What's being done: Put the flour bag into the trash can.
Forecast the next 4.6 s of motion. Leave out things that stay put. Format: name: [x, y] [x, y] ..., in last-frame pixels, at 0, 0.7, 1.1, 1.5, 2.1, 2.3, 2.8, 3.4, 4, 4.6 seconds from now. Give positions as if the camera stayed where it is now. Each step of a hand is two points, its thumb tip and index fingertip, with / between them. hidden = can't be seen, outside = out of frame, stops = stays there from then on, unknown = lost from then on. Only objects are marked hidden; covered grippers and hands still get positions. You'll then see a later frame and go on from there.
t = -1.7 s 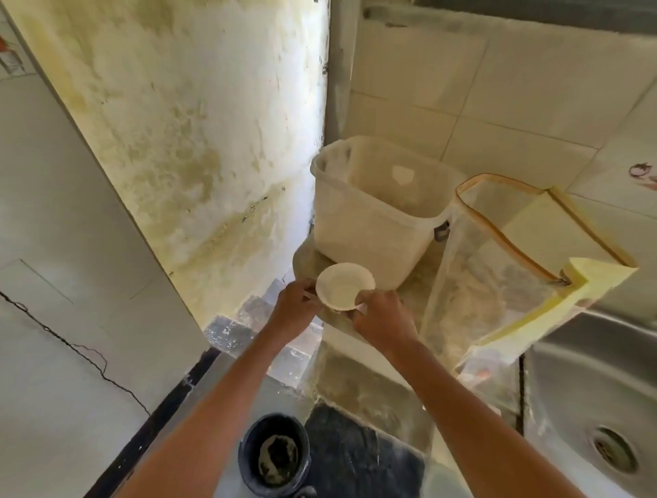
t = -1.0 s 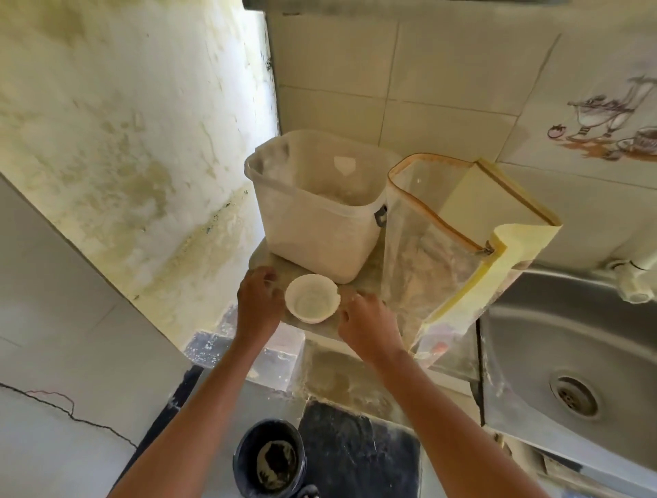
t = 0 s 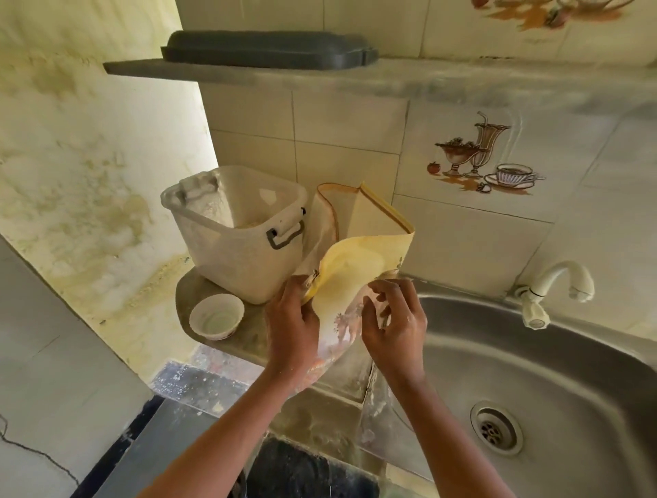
yellow printed flour bag: [347, 282] [289, 276] [251, 239] [239, 203] [238, 270] [227, 267] [234, 272] [251, 258] [258, 241] [247, 225]
left hand: [308, 295]/[312, 279] [195, 215]/[210, 225] [145, 171]/[141, 178] [146, 138]/[145, 135] [216, 201]/[227, 198] [189, 182]/[205, 183] [154, 254]/[157, 201] [184, 213]/[190, 211] [166, 156]/[155, 169] [148, 136]/[141, 152]
right hand: [373, 299]/[374, 284] [359, 227]/[375, 210] [302, 201]/[330, 181] [285, 155]/[290, 138] [269, 212]/[257, 205] [268, 215]/[247, 202] [256, 225]/[250, 222] [250, 225]/[253, 226] [302, 200]/[289, 190] [268, 256]/[288, 208]

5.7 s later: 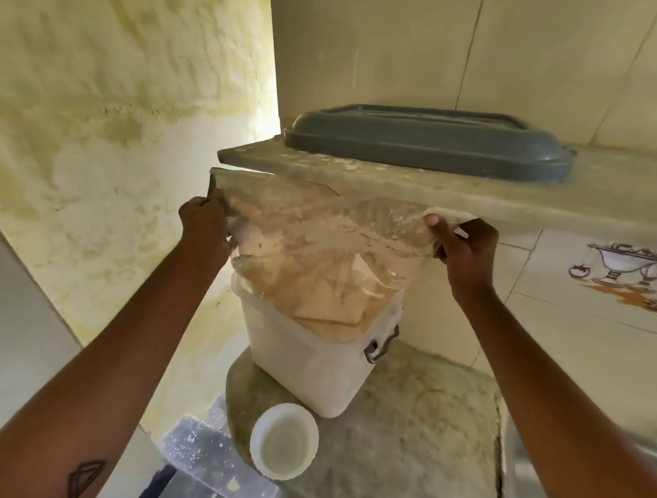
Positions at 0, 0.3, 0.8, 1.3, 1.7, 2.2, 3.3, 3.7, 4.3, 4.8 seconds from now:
yellow printed flour bag: [328, 246] [325, 249] [326, 253] [324, 250] [322, 252] [325, 248] [324, 238] [326, 236] [327, 225] [330, 232]
left hand: [223, 192]/[222, 201] [219, 193]/[217, 200] [224, 199]/[223, 195] [223, 213]/[216, 212] [219, 201]/[217, 206] [222, 200]/[226, 191] [233, 217]/[230, 214] [224, 216]/[223, 208] [229, 213]/[238, 210] [251, 255]/[237, 206]
right hand: [430, 212]/[430, 228] [432, 207]/[432, 220] [448, 213]/[443, 217] [452, 209]/[444, 213] [446, 207]/[439, 215] [446, 203]/[442, 196] [444, 212]/[441, 210] [451, 209]/[444, 205] [407, 226]/[420, 218] [424, 211]/[431, 208]

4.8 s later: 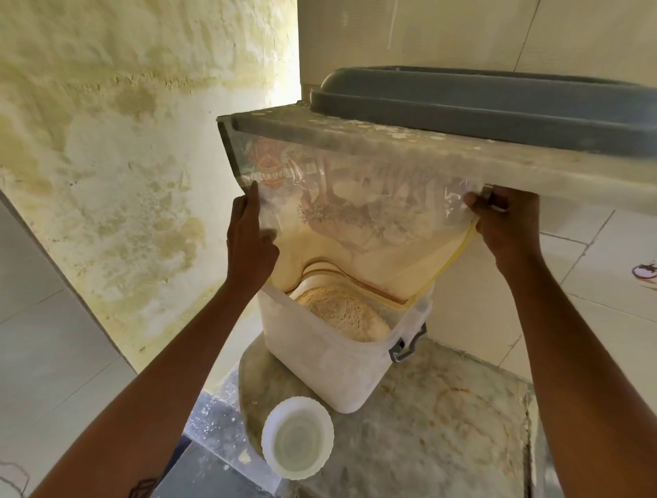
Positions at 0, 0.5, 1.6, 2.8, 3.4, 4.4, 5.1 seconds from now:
yellow printed flour bag: [354, 216] [353, 213] [341, 207] [349, 200] [359, 199] [360, 201] [350, 195]
left hand: [266, 238]/[253, 184] [262, 238]/[259, 227] [249, 226]/[244, 216] [258, 197]/[248, 197] [256, 214]/[270, 212] [274, 242]/[274, 220] [265, 247]/[287, 228]
right hand: [464, 195]/[472, 192] [443, 217]/[458, 200] [417, 218]/[433, 237] [453, 223]/[448, 236] [477, 222]/[473, 242] [457, 229]/[455, 241] [430, 228]/[449, 229]

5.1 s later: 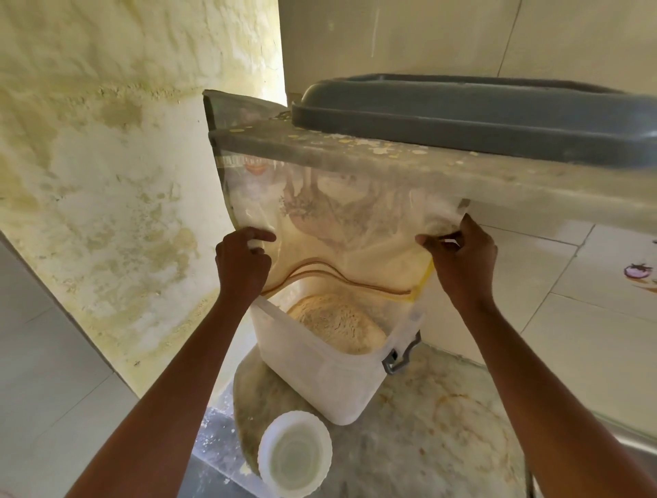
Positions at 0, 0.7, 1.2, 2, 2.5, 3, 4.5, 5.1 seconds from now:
yellow printed flour bag: [339, 205] [338, 210] [340, 208] [342, 208] [338, 216] [334, 215] [337, 227] [335, 213]
left hand: [254, 260]/[277, 240] [254, 257]/[273, 237] [252, 244]/[260, 235] [255, 247]/[266, 227] [259, 250]/[271, 222] [261, 249]/[269, 219] [254, 242]/[278, 194] [253, 213]/[256, 195]
right hand: [421, 236]/[439, 236] [418, 242]/[436, 227] [434, 226]/[444, 239] [424, 238]/[442, 242] [415, 250]/[445, 260] [412, 247]/[445, 261] [393, 258]/[427, 263] [427, 232]/[426, 223]

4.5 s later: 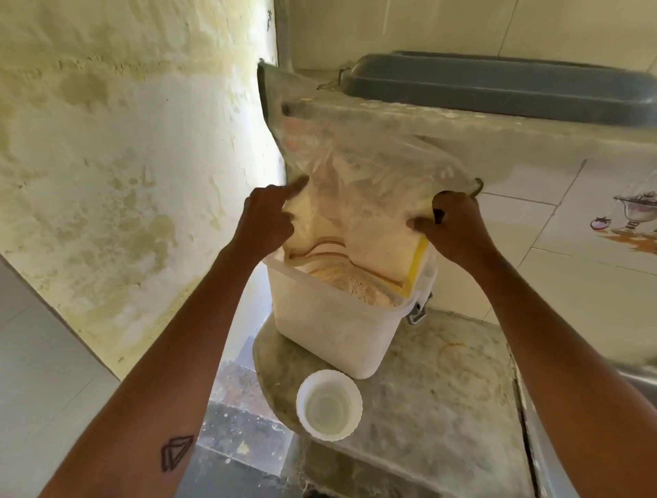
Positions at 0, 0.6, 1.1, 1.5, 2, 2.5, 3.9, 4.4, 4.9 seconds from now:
yellow printed flour bag: [359, 195] [356, 182] [362, 181] [373, 172] [376, 189] [429, 218] outside outside outside
left hand: [277, 214]/[299, 167] [277, 185]/[278, 168] [262, 193]/[271, 177] [262, 187]/[273, 189] [243, 206]/[252, 198] [314, 266]/[290, 265] outside outside outside
right hand: [410, 222]/[444, 223] [439, 197]/[437, 189] [453, 222]/[458, 211] [472, 218]/[470, 213] [465, 240]/[478, 228] [444, 248]/[458, 215] outside outside outside

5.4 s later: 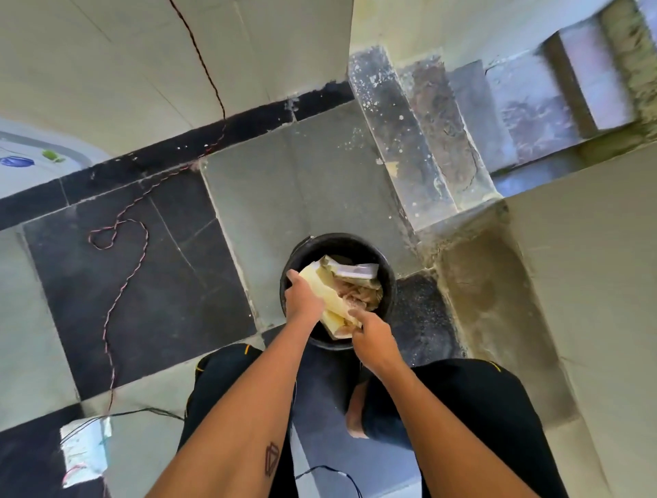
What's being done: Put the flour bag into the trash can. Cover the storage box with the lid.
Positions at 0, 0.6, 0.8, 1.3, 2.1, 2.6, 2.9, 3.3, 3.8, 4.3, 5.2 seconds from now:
left hand: [317, 302]/[292, 273] [352, 457]/[353, 428] outside unknown
right hand: [360, 331]/[351, 312] outside outside unknown

